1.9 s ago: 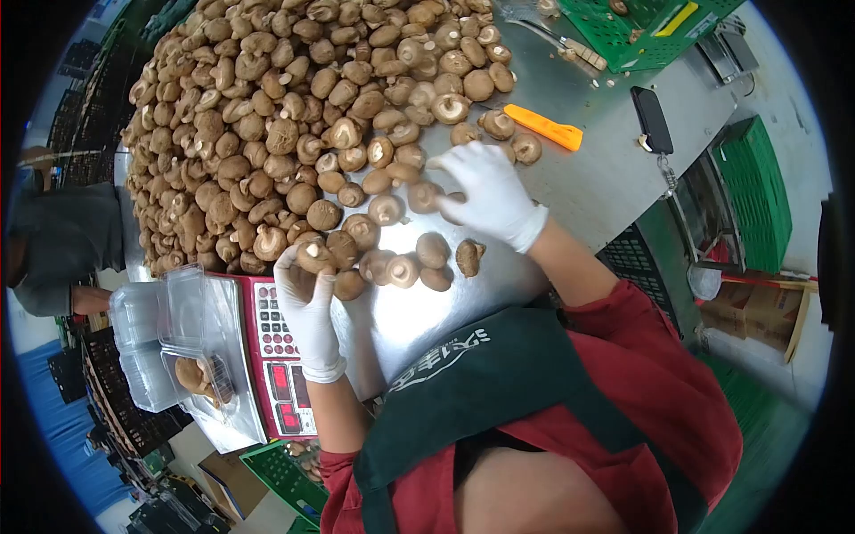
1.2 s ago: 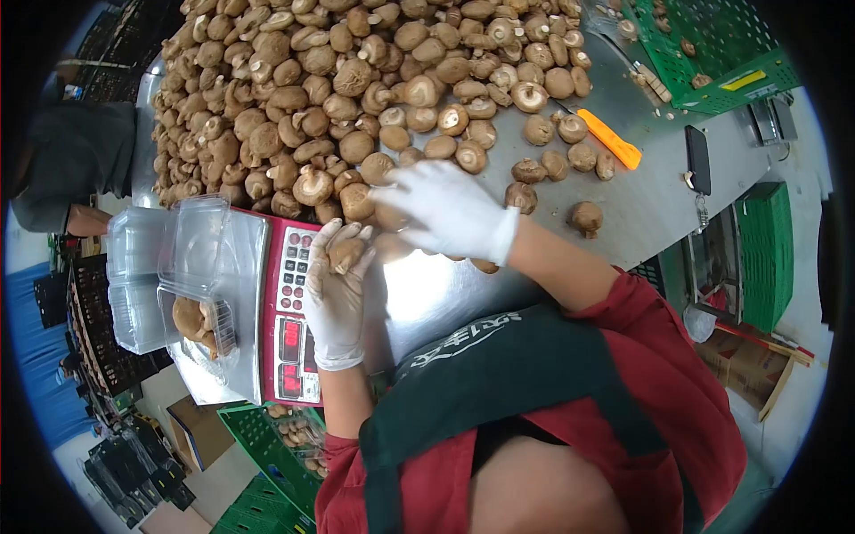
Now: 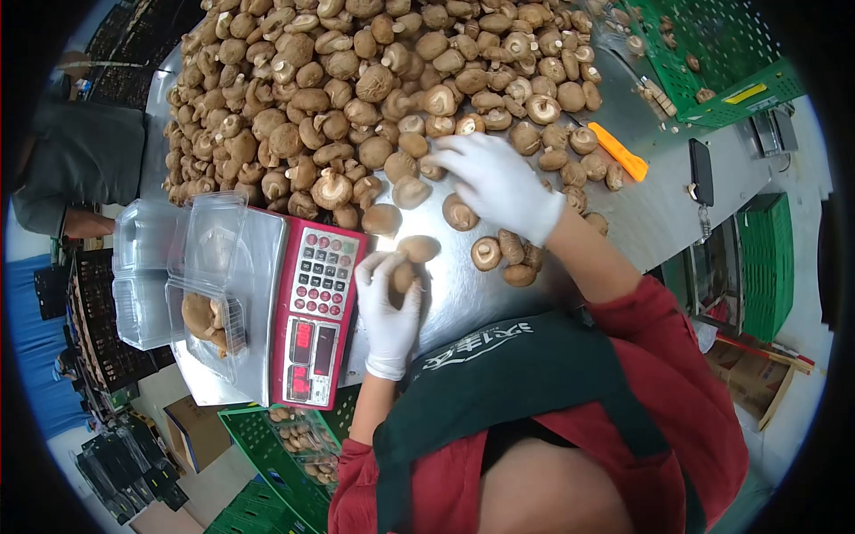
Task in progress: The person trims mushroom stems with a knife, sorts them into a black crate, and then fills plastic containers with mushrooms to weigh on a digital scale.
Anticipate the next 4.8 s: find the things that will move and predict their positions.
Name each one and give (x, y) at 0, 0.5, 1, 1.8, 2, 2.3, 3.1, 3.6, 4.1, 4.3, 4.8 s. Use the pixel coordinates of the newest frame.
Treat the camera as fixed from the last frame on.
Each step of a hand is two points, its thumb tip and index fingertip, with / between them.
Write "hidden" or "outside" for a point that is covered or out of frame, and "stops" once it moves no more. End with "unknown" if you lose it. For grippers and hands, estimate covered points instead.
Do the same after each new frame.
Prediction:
small brown mushroom: (402, 278) (404, 277) (403, 278) (391, 290) (366, 288) (371, 264) (382, 268) (378, 288) (356, 288) (354, 290) (335, 307)
round brown mushroom: hidden (402, 164) (422, 152) (408, 173) (405, 191) (402, 225) (394, 238) (376, 242) (347, 244) (346, 246) (322, 259)
brown mushroom: hidden hidden (466, 212) (460, 196) (456, 211) (454, 232) (449, 234) (473, 216) (603, 177) (605, 177) hidden
left hand: (418, 283)/(403, 256) (415, 280)/(399, 254) (414, 281)/(398, 255) (403, 294)/(386, 268) (387, 294)/(363, 263) (395, 269)/(366, 222) (406, 259)/(375, 226) (349, 268)/(375, 242) (317, 261)/(352, 232) (317, 266)/(351, 238) (295, 291)/(320, 256)
right hand: (451, 185)/(437, 163) (400, 177)/(395, 156) (416, 136)/(396, 128) (424, 152)/(416, 190) (424, 166)/(401, 207) (413, 204)/(393, 225) (413, 212)/(417, 221) (456, 173)/(434, 208) (609, 157)/(589, 146) (611, 166)/(601, 151) (596, 174)/(594, 153)

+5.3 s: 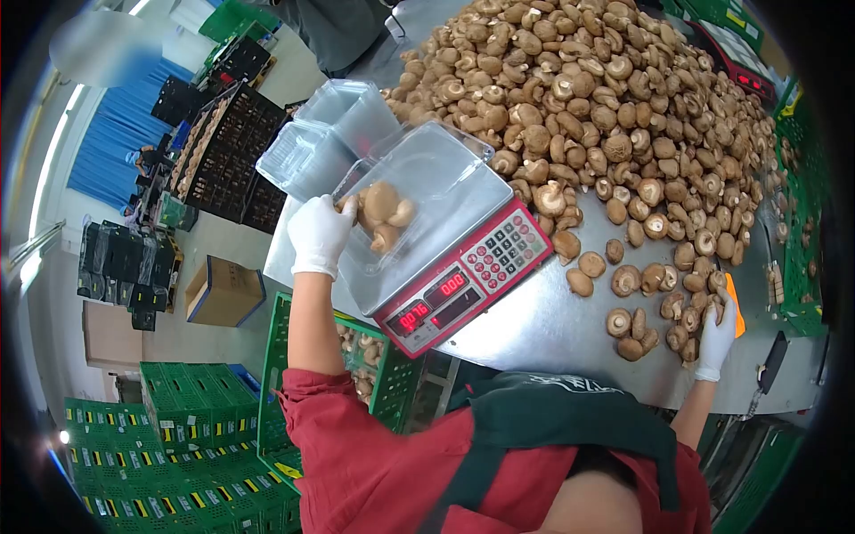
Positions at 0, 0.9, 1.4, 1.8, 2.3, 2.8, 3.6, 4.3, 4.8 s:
round brown mushroom: (625, 280) (625, 280) (625, 280) (625, 280) (625, 280) (623, 272) (582, 296) (547, 271) (561, 283)
left hand: (355, 201)/(332, 211) (340, 223)/(334, 205) (347, 182)/(346, 175) (347, 199)/(352, 175) (597, 302)/(622, 275) (641, 297)/(636, 245) (598, 315)/(601, 277) (529, 255)/(564, 257) (578, 292)/(576, 269)
right hand: (715, 308)/(720, 290) (712, 306)/(718, 289) (712, 307)/(718, 290) (713, 305)/(719, 292) (707, 316)/(709, 299) (702, 320)/(711, 302) (687, 309)/(678, 283) (671, 306)/(679, 280) (693, 325)/(703, 304)

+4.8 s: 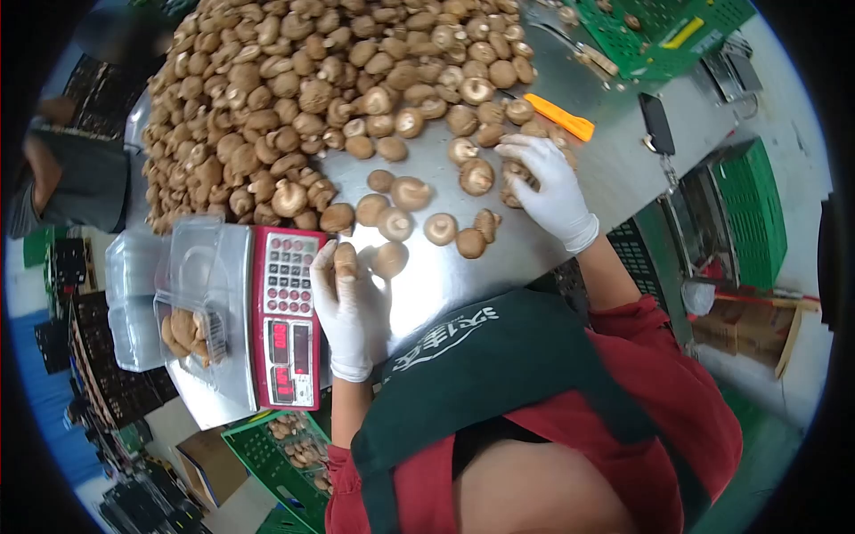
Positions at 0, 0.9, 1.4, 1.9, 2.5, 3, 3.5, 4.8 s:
brown mushroom: hidden (500, 225) (498, 221) (519, 227) hidden hidden hidden hidden
handful of mushrooms: hidden hidden hidden hidden (495, 177) (528, 178) (642, 253) hidden
left hand: (348, 264)/(338, 242) (409, 255)/(383, 222) (409, 256)/(382, 222) (407, 257)/(373, 226) (473, 246)/(427, 197) (536, 202)/(514, 153) (624, 305)/(648, 264) (407, 159)/(393, 129)
right hand: (511, 178)/(504, 150) (516, 214)/(513, 178) (521, 204)/(491, 203) (545, 210)/(505, 215) (561, 158)/(568, 132) (529, 150)/(519, 136) (657, 228)/(647, 220) (497, 80)/(501, 62)

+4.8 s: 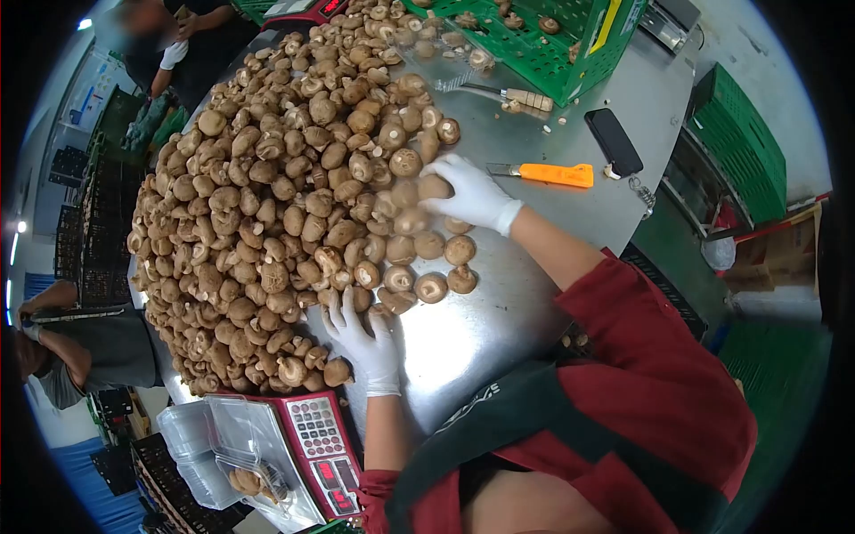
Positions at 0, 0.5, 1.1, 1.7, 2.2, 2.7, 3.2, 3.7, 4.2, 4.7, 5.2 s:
handful of mushrooms: (421, 240) (444, 216) (450, 207) (420, 267) (590, 280) hidden hidden hidden hidden hidden hidden
brown mushroom: hidden hidden hidden hidden hidden hidden hidden hidden (398, 234) (398, 330) (238, 511)
left hand: (371, 314)/(348, 291) (374, 317)/(349, 292) (378, 318)/(352, 295) (449, 301)/(391, 280) (585, 319)/(561, 277) (455, 314)/(438, 284) (329, 305)/(300, 293) (332, 305)/(301, 294) (343, 328)/(299, 313) (395, 359)/(377, 322) (250, 502)/(232, 507)
right hand: (424, 202)/(423, 173) (477, 145)/(432, 171) (477, 138)/(442, 151) (418, 235)/(410, 227) (615, 253)/(592, 240) (577, 219)/(573, 189) (413, 174)/(420, 158) (391, 152)/(399, 129) (423, 223)/(389, 228) (408, 309)/(389, 336) (428, 260)/(424, 265)

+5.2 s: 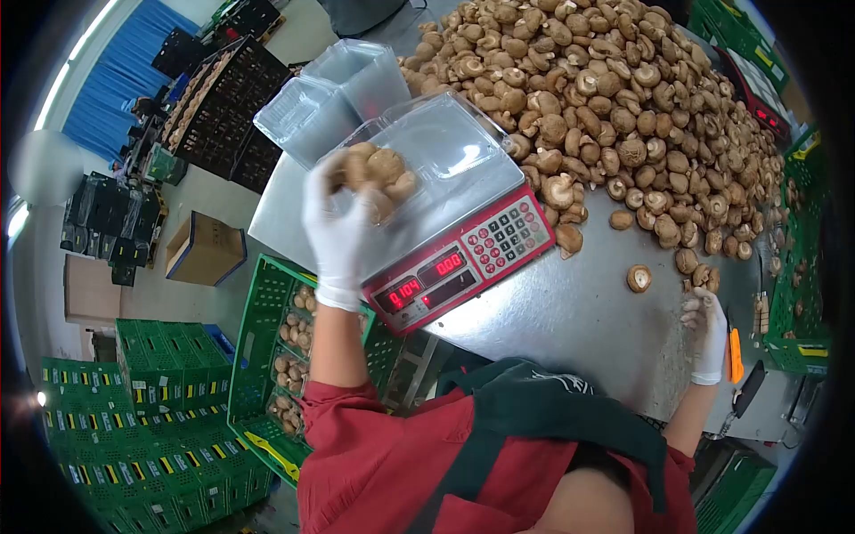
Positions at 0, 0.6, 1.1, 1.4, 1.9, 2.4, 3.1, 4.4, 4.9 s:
orange utility knife: (733, 355) (733, 355) (733, 355) (733, 355) (733, 355) (733, 355) (733, 346) (662, 311) (642, 305)
large brown mushroom: hidden (597, 112) (597, 112) (569, 104) (618, 174) (596, 195) (643, 233) (671, 287) (666, 279)
left hand: (380, 185)/(350, 160) (350, 193)/(342, 183) (560, 200)/(580, 170) (567, 142)/(574, 115) (571, 164)/(591, 162) (544, 185)/(572, 180) (591, 225)/(601, 206) (627, 306)/(622, 256) (627, 301)/(606, 246)
right hand: (710, 295)/(695, 291) (632, 222)/(629, 199) (608, 227)/(612, 203) (633, 252)/(639, 233) (634, 260)/(635, 241) (731, 315)/(748, 300) (728, 350)/(738, 345) (650, 317)/(653, 304) (637, 314)/(639, 299)

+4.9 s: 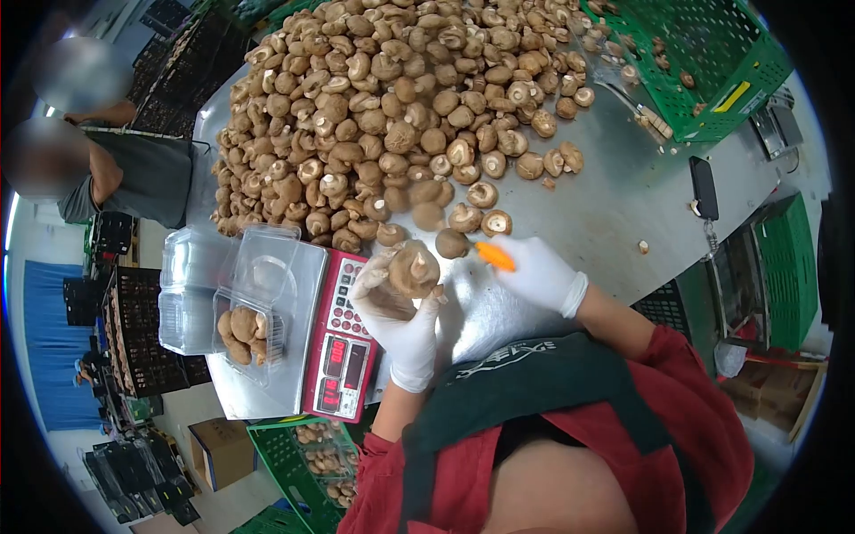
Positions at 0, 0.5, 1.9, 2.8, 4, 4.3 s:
orange utility knife: (496, 256) (509, 254) (514, 264) (541, 240) stops
large brown mushroom: (414, 271) (370, 274) (226, 368) (342, 111) hidden hidden
left hand: (446, 288)/(382, 270) (373, 298)/(359, 254) (240, 362)/(219, 349) (346, 120)/(329, 102) (406, 155)/(395, 125) (405, 160)/(397, 134)
right hand: (496, 268)/(489, 254) (511, 265)/(505, 261) (515, 253)/(507, 256) stops

